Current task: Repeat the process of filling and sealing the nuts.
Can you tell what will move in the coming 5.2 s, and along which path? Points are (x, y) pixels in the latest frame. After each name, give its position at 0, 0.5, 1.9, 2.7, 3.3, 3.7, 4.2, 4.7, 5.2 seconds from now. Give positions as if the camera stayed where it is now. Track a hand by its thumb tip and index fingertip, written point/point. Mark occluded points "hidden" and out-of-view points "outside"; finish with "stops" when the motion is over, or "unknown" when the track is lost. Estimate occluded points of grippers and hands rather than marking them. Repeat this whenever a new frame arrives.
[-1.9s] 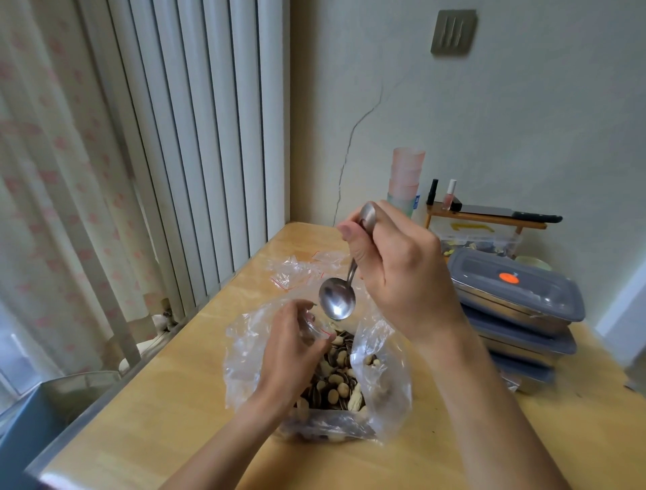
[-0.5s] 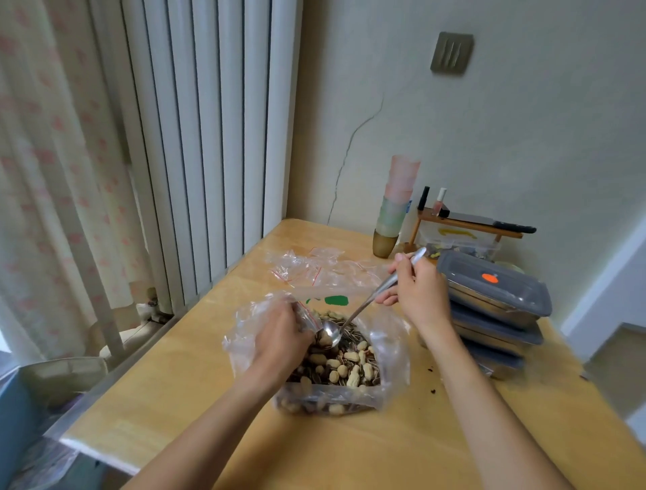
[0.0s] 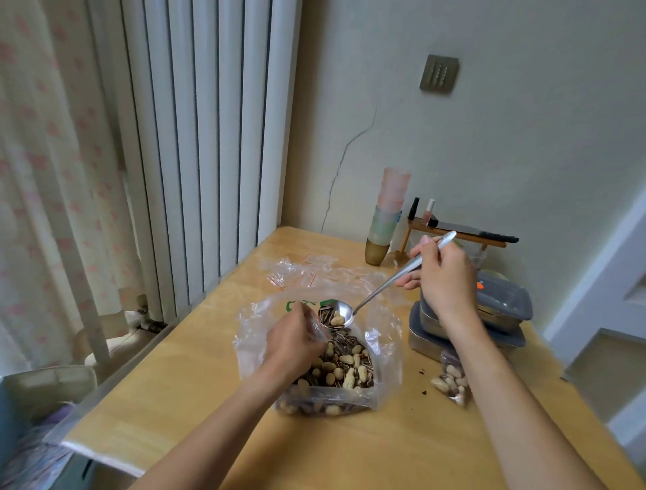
long metal spoon: (386, 285) (349, 281) (360, 313) (385, 299) (374, 281) (366, 276) (366, 274) (368, 274) (374, 314)
left hand: (321, 338)/(313, 319) (338, 330)/(318, 317) (313, 333)/(302, 311) (308, 330)/(300, 312) (327, 335)/(310, 311) (331, 332)/(315, 310) (333, 333)/(315, 307) (330, 332)/(312, 305) (323, 322)/(306, 296)
right hand: (429, 235)/(414, 255) (345, 238)/(353, 253) (378, 264)/(374, 283) (424, 252)/(411, 269) (396, 233)/(391, 250) (376, 234)/(378, 250) (381, 231)/(380, 246) (387, 228)/(385, 247) (403, 273)/(393, 287)

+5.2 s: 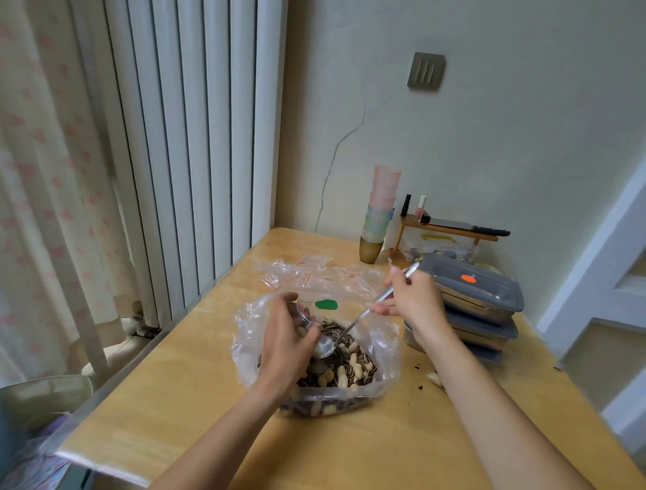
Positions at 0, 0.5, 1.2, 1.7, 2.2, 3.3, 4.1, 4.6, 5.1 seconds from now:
long metal spoon: (367, 311) (361, 334) (399, 325) stops
small clear zip bag: (304, 322) (308, 327) (321, 340) (322, 346) (330, 347) (346, 340) (475, 387) (475, 375) (477, 388)
left hand: (317, 321)/(300, 296) (327, 331)/(310, 302) (321, 327)/(318, 318) (317, 326)/(318, 335) (325, 331)/(325, 336) (345, 316)/(346, 325) (386, 345)/(399, 349) (328, 340)/(330, 334) (306, 340)/(310, 332)
right hand: (395, 269)/(386, 284) (382, 302)/(395, 320) (330, 325)/(331, 327) (329, 333)/(330, 336) (338, 330)/(336, 334) (354, 316)/(354, 318) (490, 368)/(488, 372) (469, 365)/(495, 358) (375, 314)/(370, 330)

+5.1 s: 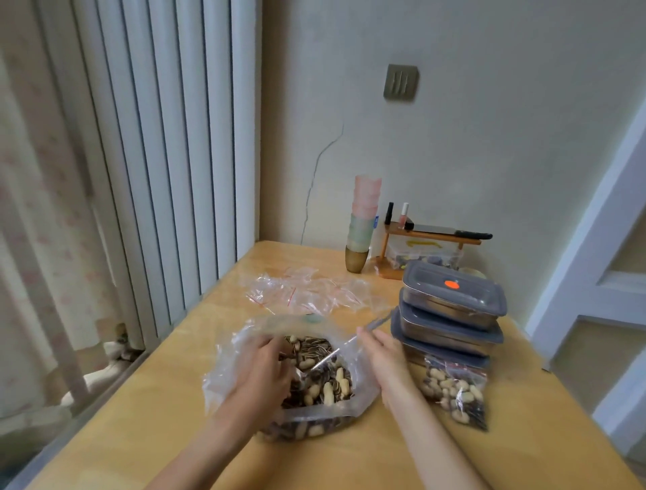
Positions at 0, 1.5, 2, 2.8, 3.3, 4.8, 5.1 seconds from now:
small clear zip bag: hidden (305, 274) (314, 327) (316, 337) (314, 338) (313, 345) (307, 338)
left hand: (290, 357)/(294, 349) (302, 276)/(292, 270) (323, 335)/(328, 329) (316, 338)/(305, 279) (307, 329)/(300, 274) (327, 369)/(316, 347) (319, 349)/(306, 347)
right hand: (359, 326)/(355, 343) (347, 325)/(351, 333) (357, 331)/(354, 343) (317, 346)/(321, 339) (312, 351)/(322, 348) (313, 336)/(305, 343) (346, 313)/(341, 326)

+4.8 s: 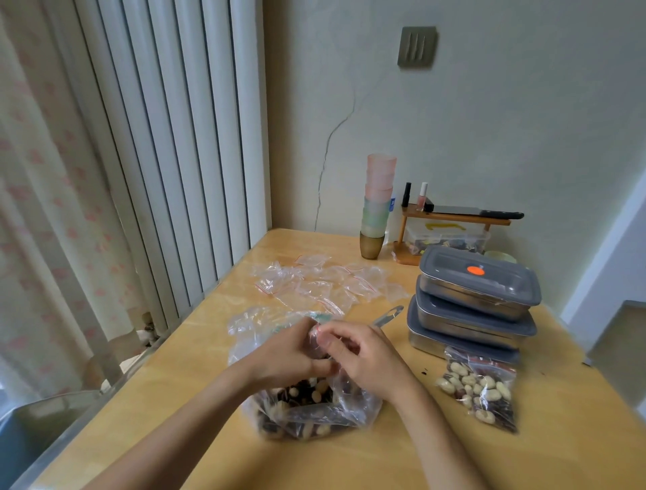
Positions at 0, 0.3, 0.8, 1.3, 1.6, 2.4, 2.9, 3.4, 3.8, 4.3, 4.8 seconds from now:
long metal spoon: (382, 320) (351, 341) (357, 334) (352, 316) (324, 310) (306, 317) (311, 320) (353, 321) (371, 306) (357, 302) (322, 289)
small clear zip bag: (319, 339) (315, 331) (297, 349) (281, 336) (278, 336) (271, 339) (270, 327) (276, 328) (288, 332) (306, 341) (307, 334)
left hand: (335, 365)/(324, 340) (327, 342)/(314, 340) (305, 351)/(288, 354) (266, 334)/(265, 330) (263, 329)/(261, 334) (250, 347)/(252, 345) (274, 333)/(258, 334) (276, 339)/(260, 332) (269, 338)/(271, 329) (310, 353)/(295, 333) (325, 340)/(300, 326)
right hand: (317, 330)/(310, 337) (355, 305)/(351, 318) (375, 308)/(368, 318) (370, 296)/(366, 304) (328, 298)/(329, 295) (323, 290)/(322, 308) (334, 287)/(328, 313) (388, 300)/(375, 313) (410, 280)/(397, 292) (387, 261)/(377, 281) (330, 236)/(334, 248)

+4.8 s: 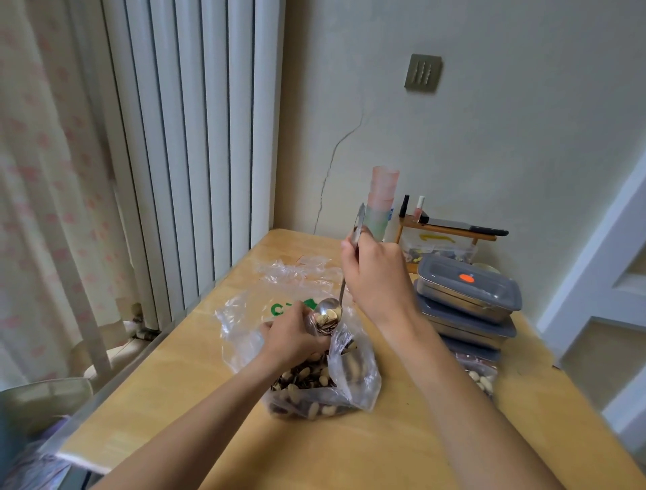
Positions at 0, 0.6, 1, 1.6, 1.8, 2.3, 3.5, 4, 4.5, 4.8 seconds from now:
long metal spoon: (343, 282) (331, 273) (324, 270) (320, 271) (328, 271) (338, 307) (377, 284) (345, 277) (337, 272) (326, 274)
small clear zip bag: (316, 325) (316, 323) (314, 322) (312, 325) (304, 320) (297, 314) (306, 322) (320, 328) (315, 325) (315, 327)
left hand: (332, 332)/(310, 318) (334, 326)/(311, 313) (335, 325)/(310, 312) (333, 324)/(309, 314) (329, 317)/(299, 311) (319, 315)/(294, 305) (310, 332)/(302, 313) (334, 338)/(316, 316) (333, 334)/(313, 314) (334, 332)/(313, 315)
right hand: (350, 238)/(351, 248) (326, 236)/(332, 238) (320, 238)/(328, 239) (314, 240)/(322, 242) (325, 240)/(332, 241) (333, 280)/(335, 284) (408, 252)/(399, 267) (346, 233)/(347, 243) (337, 229)/(340, 234) (320, 241)/(326, 251)

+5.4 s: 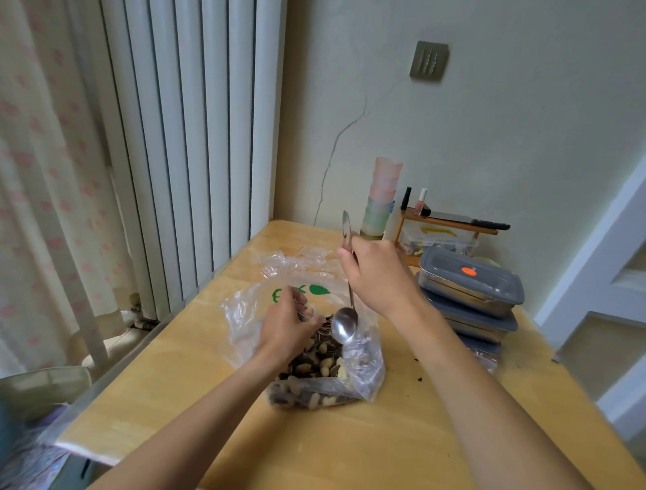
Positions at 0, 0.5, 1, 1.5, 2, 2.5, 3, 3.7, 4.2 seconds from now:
long metal spoon: (349, 282) (349, 297) (342, 303) (341, 307) (381, 278) (346, 274) (364, 275) (356, 314) (396, 332)
small clear zip bag: (305, 311) (290, 298) (290, 295) (287, 291) (304, 310) (317, 320) (307, 317) (309, 309) (317, 324)
left hand: (323, 313)/(304, 302) (304, 297)/(296, 293) (300, 296)/(292, 285) (295, 291)/(289, 281) (311, 319)/(302, 293) (329, 330)/(305, 287) (318, 323)/(298, 288) (330, 313)/(318, 300) (311, 334)/(316, 299)
right hand: (344, 242)/(348, 254) (358, 270)/(355, 286) (357, 279)/(351, 292) (356, 284)/(349, 300) (409, 249)/(399, 263) (353, 243)/(352, 255) (385, 241)/(376, 257) (362, 295)/(366, 319) (322, 323)/(322, 320)

